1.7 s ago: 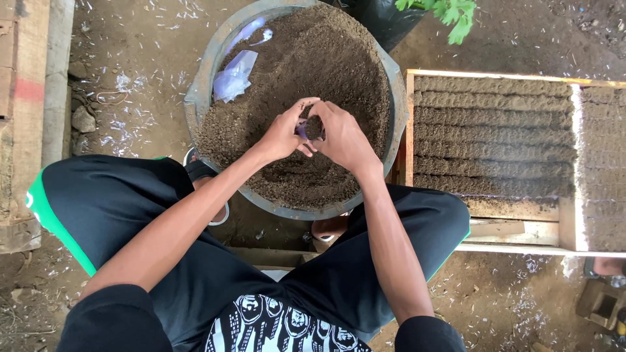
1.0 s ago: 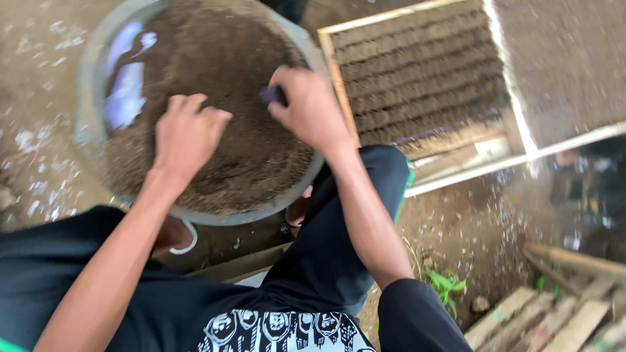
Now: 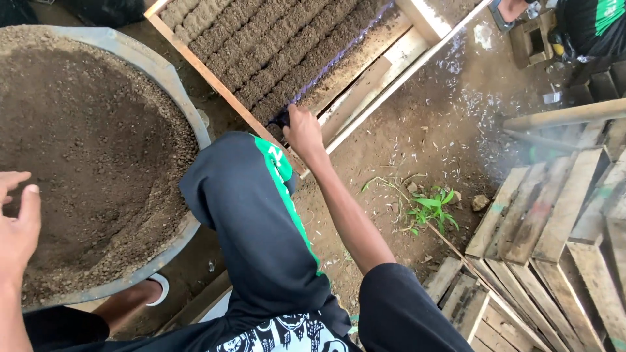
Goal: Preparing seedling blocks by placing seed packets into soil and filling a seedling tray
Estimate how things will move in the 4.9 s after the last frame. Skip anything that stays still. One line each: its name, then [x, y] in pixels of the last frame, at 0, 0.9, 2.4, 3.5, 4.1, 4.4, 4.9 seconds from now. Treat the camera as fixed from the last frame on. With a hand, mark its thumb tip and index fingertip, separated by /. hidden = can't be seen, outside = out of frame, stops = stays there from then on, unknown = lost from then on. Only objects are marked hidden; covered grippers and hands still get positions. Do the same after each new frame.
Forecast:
left hand: [34, 189]/[32, 176] outside outside outside outside outside outside
right hand: [296, 128]/[291, 120] [284, 110]/[288, 97] outside outside outside outside [6, 185]/outside

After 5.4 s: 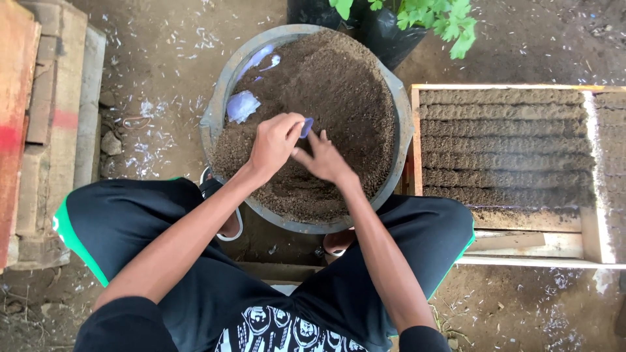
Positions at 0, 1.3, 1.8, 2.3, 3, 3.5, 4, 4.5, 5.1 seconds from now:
small translucent purple seedling bag: [306, 127] [318, 137] [314, 142] [314, 145] [311, 139] [309, 130] [314, 145] [313, 145] [304, 127]
left hand: [302, 123]/[305, 122] [311, 128]/[315, 132] [311, 153]/[319, 132] [329, 157]/[326, 152] [315, 145]/[315, 142] [306, 136]/[313, 126] [312, 153]/[312, 150] [314, 154]/[309, 155] [320, 138]/[319, 129]
right hand: [290, 152]/[308, 131] [324, 143]/[319, 130] [321, 141]/[323, 137] [321, 155]/[319, 144] [333, 140]/[321, 137] [292, 172]/[307, 151] [330, 148]/[326, 140] [325, 141]/[314, 132] [293, 172]/[313, 154]

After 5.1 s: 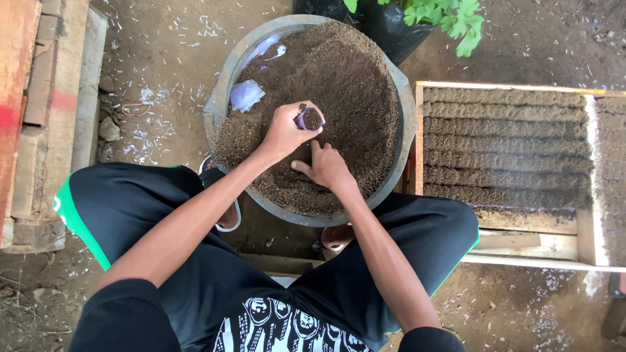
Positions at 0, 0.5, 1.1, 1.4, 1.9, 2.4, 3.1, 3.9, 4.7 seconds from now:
small translucent purple seedling bag: [309, 119] [313, 131] [315, 131] [321, 136] [321, 141] [491, 150] [449, 212] [440, 219] hidden
left hand: [324, 131]/[324, 122] [311, 140]/[307, 137] [322, 147]/[320, 141] [319, 149]/[328, 122] [310, 148]/[326, 129] [317, 134]/[319, 137] [332, 134]/[334, 131] [325, 138]/[329, 136] [264, 50]/[264, 48]
right hand: [295, 165]/[315, 148] [327, 143]/[323, 135] [338, 135]/[337, 113] [326, 150]/[326, 122] [318, 152]/[318, 142] [480, 158]/[488, 143] [449, 222]/[449, 220] [443, 232]/[447, 211] [543, 163]/[553, 152]

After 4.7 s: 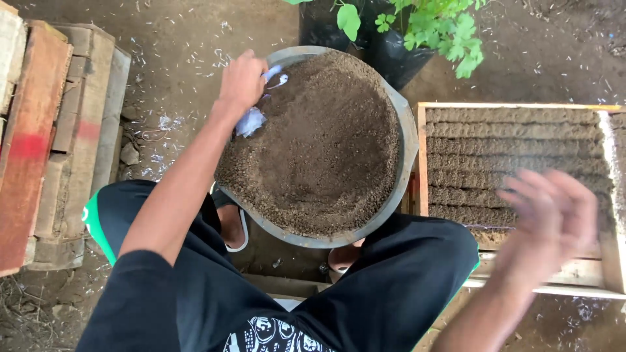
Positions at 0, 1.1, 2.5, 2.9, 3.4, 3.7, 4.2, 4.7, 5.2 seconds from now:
left hand: [266, 81]/[265, 80] [259, 87]/[264, 89] [306, 145]/[304, 144] [305, 140]/[301, 140] [308, 155]/[304, 157] [307, 153]/[301, 158] [301, 156]/[302, 154] [298, 145]/[299, 149] [304, 147]/[305, 153]
right hand: [534, 186]/[544, 176] [390, 129]/[380, 130] [313, 146]/[315, 154] [311, 148]/[315, 155] [308, 162]/[311, 163] [309, 159]/[314, 164] [321, 158]/[326, 159] [310, 170]/[332, 155] [319, 186]/[319, 175]

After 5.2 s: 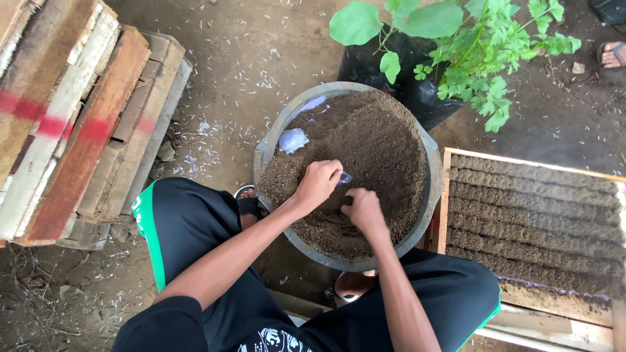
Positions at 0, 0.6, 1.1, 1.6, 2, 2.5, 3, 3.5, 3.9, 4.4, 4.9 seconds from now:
small translucent purple seedling bag: [344, 177] [347, 178] [346, 179] [352, 191] [351, 184] [344, 178] [348, 187] [351, 188] [347, 185] [340, 173] [345, 184]
left hand: [339, 171]/[338, 176] [343, 183]/[352, 178] [345, 171]/[350, 174] [358, 202]/[364, 188] [359, 200]/[360, 191] [352, 197]/[353, 189] [351, 207]/[352, 199] [356, 206]/[350, 199] [356, 200]/[353, 195] [348, 179]/[354, 171] [346, 191]/[348, 186]
right hand: [343, 209]/[345, 199] [352, 183]/[353, 172] [351, 187]/[350, 181] [356, 183]/[357, 181] [365, 184]/[369, 177] [343, 209]/[346, 200] [361, 181]/[357, 170] [366, 194]/[359, 185] [367, 189]/[360, 191] [326, 208]/[341, 190] [362, 190]/[359, 182]

